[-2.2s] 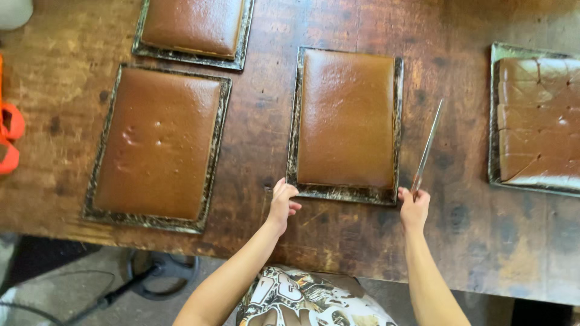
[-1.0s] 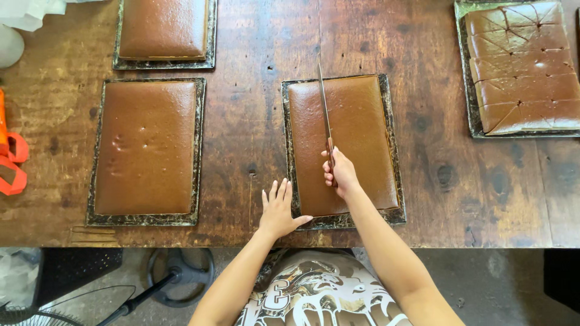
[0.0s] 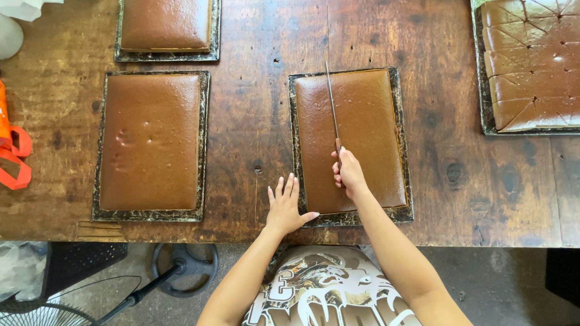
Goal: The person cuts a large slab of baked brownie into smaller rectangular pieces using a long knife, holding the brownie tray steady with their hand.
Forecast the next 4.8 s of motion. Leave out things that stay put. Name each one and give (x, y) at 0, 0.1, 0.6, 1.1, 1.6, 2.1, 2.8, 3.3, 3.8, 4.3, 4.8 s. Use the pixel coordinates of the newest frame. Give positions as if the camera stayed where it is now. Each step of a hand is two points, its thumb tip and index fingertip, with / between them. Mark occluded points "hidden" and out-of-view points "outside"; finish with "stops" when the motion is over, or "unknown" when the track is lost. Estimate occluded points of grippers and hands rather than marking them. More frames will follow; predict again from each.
long knife with wooden handle: (333, 120) (334, 120) (333, 123) (363, 119) (364, 123) (333, 126) (333, 126) (332, 131) (332, 144) (336, 170) (338, 198)
left hand: (316, 216)/(293, 178) (317, 216)/(293, 178) (315, 217)/(293, 179) (316, 216)/(293, 179) (317, 216)/(294, 179) (317, 217)/(294, 179) (317, 219)/(294, 181) (316, 220)/(293, 183) (316, 220)/(293, 183) (316, 226)/(295, 187) (317, 228)/(295, 190)
right hand: (343, 149)/(334, 157) (344, 151)/(334, 159) (341, 148)/(332, 158) (373, 145)/(360, 153) (373, 148)/(362, 157) (343, 152)/(332, 161) (343, 149)/(333, 160) (341, 153)/(333, 164) (340, 166)/(332, 178) (346, 196)/(336, 206) (349, 229)/(338, 237)

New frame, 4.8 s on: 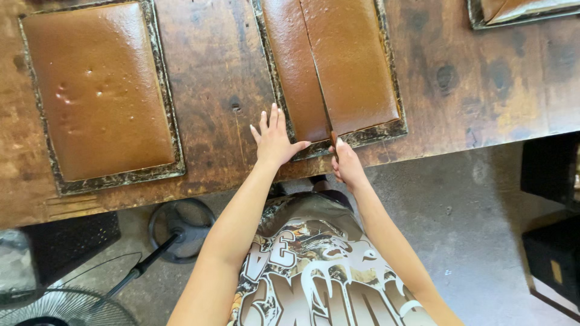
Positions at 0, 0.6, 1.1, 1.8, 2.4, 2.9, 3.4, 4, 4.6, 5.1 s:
long knife with wooden handle: (326, 110) (336, 154) (352, 195) (392, 75) (364, 36) (368, 40) (364, 32) (365, 44) (366, 65) (370, 107)
left hand: (308, 146)/(277, 109) (306, 147)/(277, 110) (312, 148)/(281, 111) (316, 149)/(282, 107) (317, 150)/(284, 110) (314, 161)/(284, 109) stops
right hand: (341, 141)/(331, 151) (350, 182)/(339, 190) (368, 231)/(358, 241) (403, 115)/(387, 126) (377, 66)/(363, 80) (380, 70)/(368, 85) (376, 61)/(364, 77) (378, 71)/(367, 85) (379, 91)/(368, 106) (382, 136)/(371, 148)

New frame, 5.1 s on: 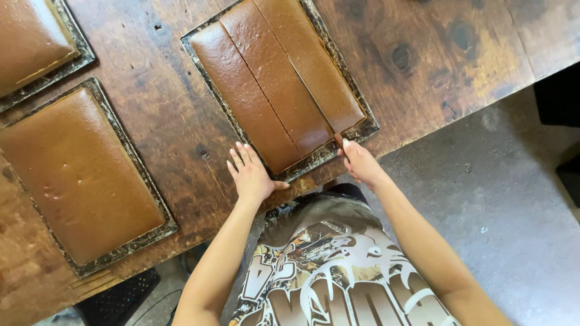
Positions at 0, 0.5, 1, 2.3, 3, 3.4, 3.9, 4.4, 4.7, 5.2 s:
long knife with wooden handle: (324, 114) (324, 122) (359, 177) (374, 117) (277, 78) (280, 77) (280, 80) (280, 80) (281, 87) (283, 91)
dark baking tray with brownie slab: (279, 81) (279, 81) (279, 81) (314, 73) (318, 54) (315, 59) stops
left hand: (286, 188)/(243, 145) (285, 190)/(242, 147) (288, 186)/(243, 144) (232, 111)/(224, 119) (261, 141)/(258, 154) (262, 139)/(257, 150) (286, 142)/(250, 115) (288, 147)/(252, 113) stops
right hand: (345, 140)/(339, 153) (344, 147)/(339, 161) (383, 212)/(378, 220) (389, 162)/(374, 169) (301, 103)/(294, 118) (303, 104)/(296, 117) (301, 109)/(295, 122) (303, 109)/(297, 123) (302, 115)/(298, 129) (305, 118)/(300, 133)

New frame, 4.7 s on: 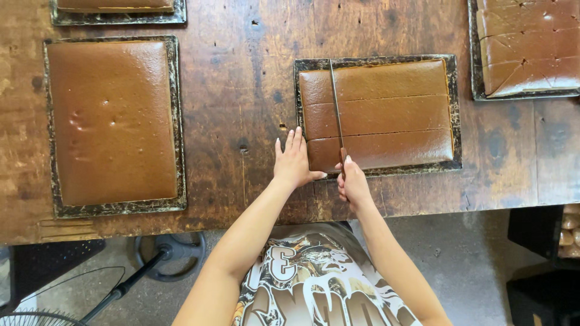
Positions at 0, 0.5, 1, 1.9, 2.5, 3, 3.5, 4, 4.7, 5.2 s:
long knife with wooden handle: (339, 125) (339, 129) (340, 147) (344, 219) (422, 153) (373, 121) (365, 124) (354, 118) (350, 123) (348, 163)
left hand: (322, 177)/(299, 133) (323, 178)/(301, 134) (325, 175)/(301, 132) (323, 176)/(300, 133) (324, 176)/(299, 130) (337, 179)/(324, 132) (337, 180)/(324, 128) (335, 173)/(322, 121) stops
right hand: (348, 156)/(337, 166) (350, 160)/(337, 170) (350, 185)/(340, 193) (356, 255)/(344, 266) (428, 191)/(411, 198) (386, 150)/(372, 160) (375, 157)/(363, 165) (364, 152)/(353, 162) (359, 162)/(348, 172) (357, 198)/(347, 206)

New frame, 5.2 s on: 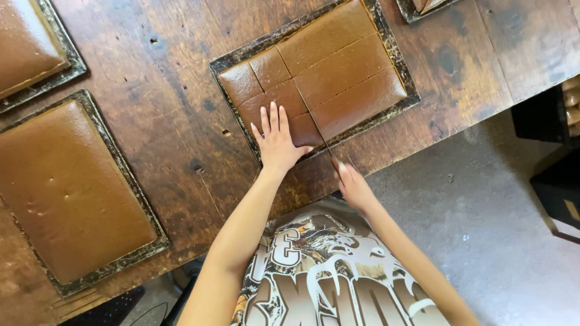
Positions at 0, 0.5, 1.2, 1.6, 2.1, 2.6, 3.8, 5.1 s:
long knife with wooden handle: (321, 136) (331, 156) (390, 132) (323, 87) (327, 84) (321, 86) (323, 98) (401, 138)
left hand: (309, 152)/(279, 107) (308, 153)/(279, 110) (307, 151)/(279, 104) (317, 150)/(295, 101) (320, 150)/(295, 104) (319, 151)/(295, 104) (317, 145)/(291, 101) (315, 147)/(289, 101)
right hand: (341, 165)/(336, 177) (349, 181)/(343, 190) (415, 177)/(400, 191) (345, 113)/(337, 129) (349, 111)/(340, 126) (343, 115)/(336, 130) (341, 128)/(336, 141) (414, 171)/(399, 182)

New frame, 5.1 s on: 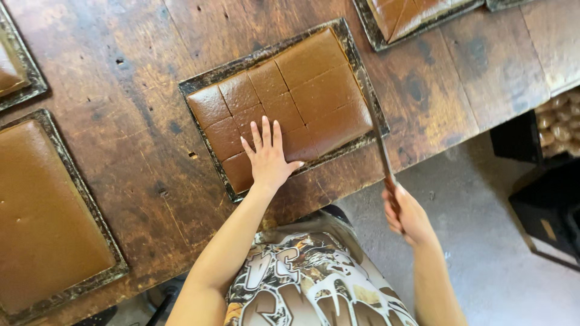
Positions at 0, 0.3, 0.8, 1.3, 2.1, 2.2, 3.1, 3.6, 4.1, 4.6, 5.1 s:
long knife with wooden handle: (384, 156) (328, 97) (328, 90) (323, 85) (333, 115) (333, 113) (367, 196) (396, 62) (359, 24) (301, 147) (287, 216)
dark baking tray with brownie slab: (283, 109) (283, 109) (283, 109) (283, 109) (283, 109) (283, 109) (283, 109) (286, 101) (281, 100) (214, 155) (190, 148)
left hand: (301, 165)/(273, 121) (301, 166)/(273, 120) (306, 136)/(280, 88) (298, 48)/(291, 33) (300, 51)/(291, 43) (301, 54)/(293, 45) (329, 150)/(354, 119) (275, 148)/(273, 115) (179, 246)/(162, 247) (217, 213)/(209, 208) (239, 226)/(240, 228)
right hand: (399, 188)/(385, 199) (351, 127)/(343, 142) (348, 120)/(341, 135) (342, 116)/(336, 131) (350, 137)/(344, 151) (353, 141)/(346, 155) (394, 226)/(384, 237) (392, 112)/(393, 118) (359, 72)/(369, 77) (314, 199)/(319, 198) (312, 251)/(300, 260)

